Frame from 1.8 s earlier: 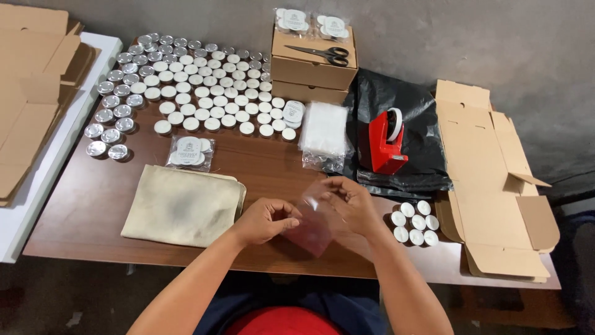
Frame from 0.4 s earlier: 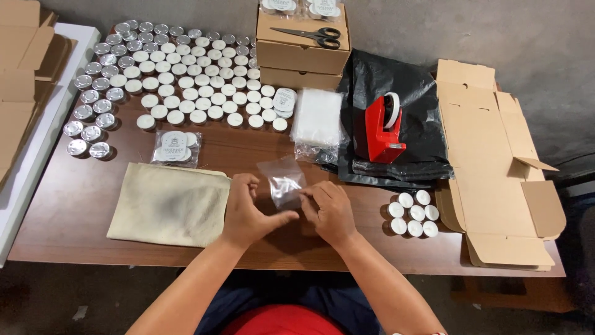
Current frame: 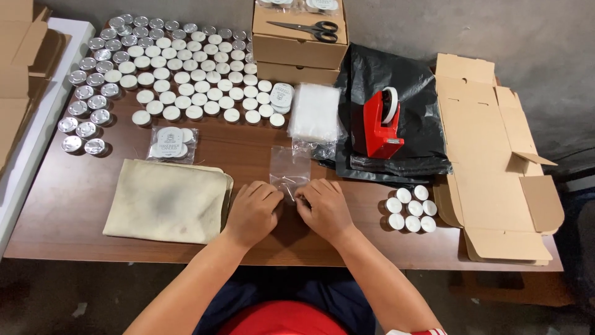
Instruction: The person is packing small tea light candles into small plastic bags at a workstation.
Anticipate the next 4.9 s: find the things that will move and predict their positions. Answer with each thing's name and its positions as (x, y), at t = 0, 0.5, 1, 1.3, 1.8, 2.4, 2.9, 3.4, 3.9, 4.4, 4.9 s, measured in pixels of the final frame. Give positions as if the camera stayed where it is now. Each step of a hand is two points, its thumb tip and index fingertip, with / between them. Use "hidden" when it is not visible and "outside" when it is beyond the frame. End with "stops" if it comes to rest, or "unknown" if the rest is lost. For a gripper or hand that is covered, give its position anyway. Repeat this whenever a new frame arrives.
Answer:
small clear plastic bag: (289, 172) (291, 179) (285, 183) (285, 183) (284, 182) (277, 175) (278, 178) (278, 181) (272, 177) stops
white tea light candle: (396, 221) (395, 220) (344, 227) (301, 216) (304, 213) (273, 165) (276, 168) (276, 170) (273, 161) stops
white tea light candle: (393, 205) (393, 205) (393, 205) (393, 205) (393, 205) (393, 205) (315, 224) (293, 215) (261, 170) stops
white tea light candle: (413, 223) (413, 223) (413, 223) (413, 223) (413, 223) (413, 223) (413, 223) (413, 223) (413, 223) (409, 223) (300, 215)
left hand: (275, 203)/(281, 198) (279, 199)/(278, 203) (282, 205)/(278, 211) stops
right hand: (298, 197)/(299, 196) (377, 224)/(387, 210) (341, 238)/(344, 228) (301, 223)/(305, 220) (311, 226)/(313, 219) (368, 215)/(375, 204) (313, 234)/(313, 226) (297, 231)/(301, 218) (305, 233)/(309, 227) (396, 238)/(405, 225) (301, 225)/(301, 219)

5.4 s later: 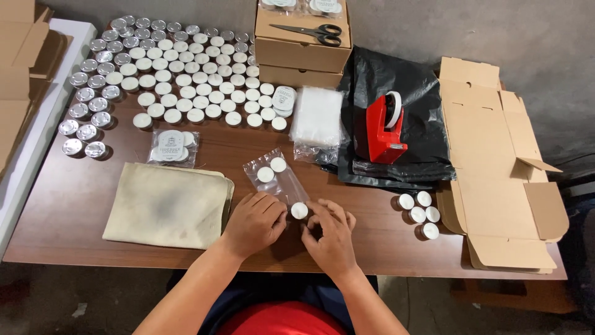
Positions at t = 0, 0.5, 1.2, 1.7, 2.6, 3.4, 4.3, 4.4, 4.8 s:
white tea light candle: (299, 210) (279, 178) (282, 181) (278, 181) stops
white tea light candle: (430, 231) (430, 231) (308, 226) (291, 211) (261, 186) stops
white printed label card: (284, 99) (284, 99) (284, 99) (284, 99) (284, 99) (283, 98) (291, 212) (288, 225) (277, 199)
left hand: (283, 210)/(281, 211) (279, 209)/(277, 214) (284, 211)/(281, 214) (281, 209)/(279, 214) (268, 211)/(272, 208) (276, 210)/(274, 208) (270, 204)/(271, 204) (267, 204)/(266, 208) (266, 200)/(268, 202)
right hand: (307, 226)/(306, 208) (369, 221)/(368, 213) (307, 236)/(309, 227) (305, 226)/(304, 213) (304, 184)/(311, 173) (285, 111)/(285, 109) (307, 227)/(307, 222) (299, 235)/(302, 239) (283, 212)/(287, 216)

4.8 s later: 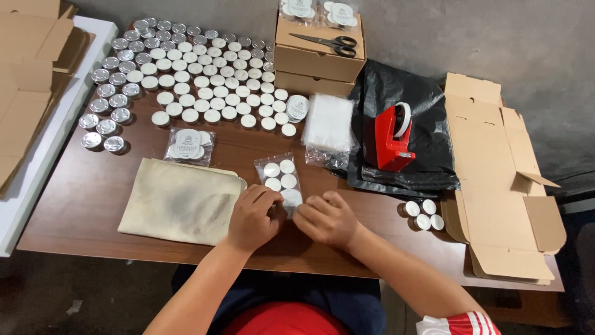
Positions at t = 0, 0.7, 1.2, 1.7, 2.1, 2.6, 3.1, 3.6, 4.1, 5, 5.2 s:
white printed label card: (291, 200) (281, 180) (281, 181) (283, 179) (286, 176) (290, 175) (290, 176) (288, 175) (288, 174) (299, 198) (317, 204)
left hand: (277, 201)/(279, 203) (278, 205)/(283, 202) (282, 210)/(286, 208) (286, 212)/(289, 210) (290, 206)/(279, 196) (293, 210)/(280, 186) (291, 217)/(281, 181) (287, 212)/(281, 180) (288, 211)/(282, 182) (287, 207)/(280, 180) (287, 206)/(281, 182)
right hand: (296, 212)/(299, 218) (296, 196)/(302, 205) (285, 200)/(297, 196) (286, 195)/(290, 180) (291, 202)/(293, 182) (296, 210)/(298, 166) (300, 204)/(312, 207) (299, 219)/(301, 217) (296, 205)/(298, 187) (301, 204)/(301, 206) (319, 198)/(316, 195)

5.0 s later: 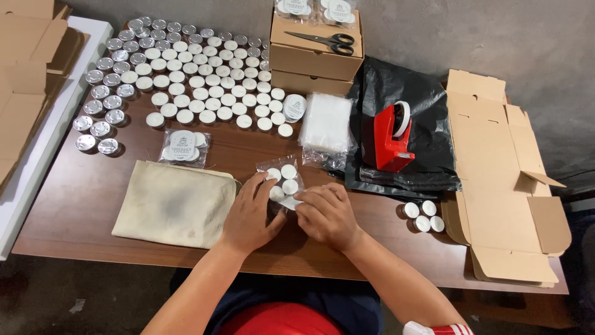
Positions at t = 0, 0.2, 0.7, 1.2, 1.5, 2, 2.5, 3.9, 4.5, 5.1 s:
white printed label card: (291, 202) (310, 208) (302, 210) (290, 204) (294, 206) (295, 233) (292, 206) (283, 196) (279, 187) (278, 182)
left hand: (282, 210)/(275, 181) (282, 208)/(276, 184) (301, 227)/(291, 205) (281, 206)/(285, 190) (291, 216)/(280, 189) (280, 206)/(280, 205) (285, 208)/(283, 208) (279, 210)/(279, 204) (273, 209)/(277, 202) (271, 203)/(272, 203)
right hand: (295, 207)/(295, 208) (314, 200)/(311, 198) (294, 211)/(300, 200) (296, 205)/(303, 180) (305, 198)/(304, 190) (303, 224)/(299, 224) (301, 203)/(305, 202) (294, 215)/(287, 190) (296, 209)/(288, 193) (290, 200)/(296, 202)

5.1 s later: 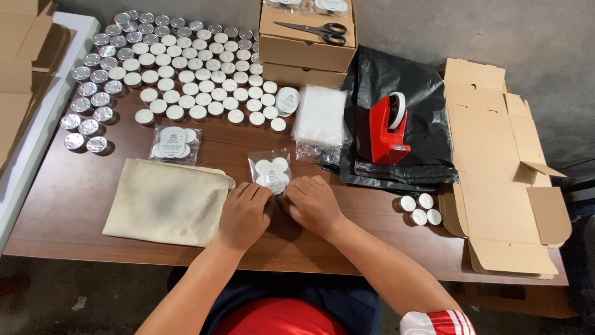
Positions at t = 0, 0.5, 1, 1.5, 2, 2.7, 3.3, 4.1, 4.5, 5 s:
small clear plastic bag: (271, 175) (272, 175) (272, 176) (273, 178) (275, 182) (273, 183) (280, 199) (284, 200) (284, 199) (288, 205)
white tea light candle: (280, 165) (282, 165) (282, 166) (282, 166) (283, 168) (282, 169) (291, 217) (295, 218) stops
white tea light candle: (263, 167) (263, 166) (264, 167) (264, 169) (265, 171) (264, 171) (272, 217) (278, 219) stops
white tea light candle: (283, 180) (282, 181) (282, 181) (285, 182) (286, 184) (283, 186) (288, 203) (290, 201) stops
white tea light candle: (264, 181) (263, 181) (265, 182) (267, 184) (267, 186) (265, 187) (269, 203) (273, 203) stops
white printed label card: (272, 178) (273, 173) (272, 172) (273, 174) (274, 176) (274, 177) (280, 196) hidden hidden hidden
left hand: (266, 199)/(267, 199) (259, 192)/(263, 193) (261, 190)/(264, 190) (263, 204)/(271, 196) (271, 209)/(280, 199) (254, 206)/(260, 204) (255, 183)/(261, 184) (275, 191)/(269, 178) (272, 188)/(267, 174) (275, 189)/(277, 184)
right hand: (284, 195)/(291, 198) (293, 199)/(286, 197) (286, 198)/(287, 199) (296, 201)/(296, 200) (306, 206)/(292, 190) (297, 197)/(292, 195) (303, 185)/(301, 183) (304, 183)/(301, 182) (306, 184)/(304, 180) (301, 187)/(299, 183)

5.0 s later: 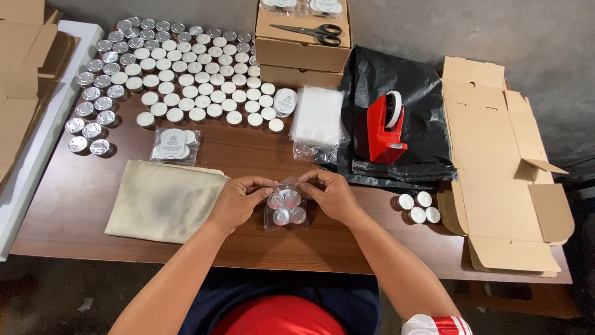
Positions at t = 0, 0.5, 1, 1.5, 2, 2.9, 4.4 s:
left hand: (274, 189)/(276, 183) (261, 192)/(263, 194) (264, 197)/(266, 198) (263, 198)/(263, 199) (270, 223)/(275, 205) (284, 228)/(280, 217) (284, 226)/(285, 211)
right hand: (299, 186)/(297, 182) (306, 191)/(300, 189) (300, 203)/(298, 202) (296, 199)/(292, 196) (294, 207)/(293, 206) (315, 177)/(313, 182) (400, 152)/(399, 156)

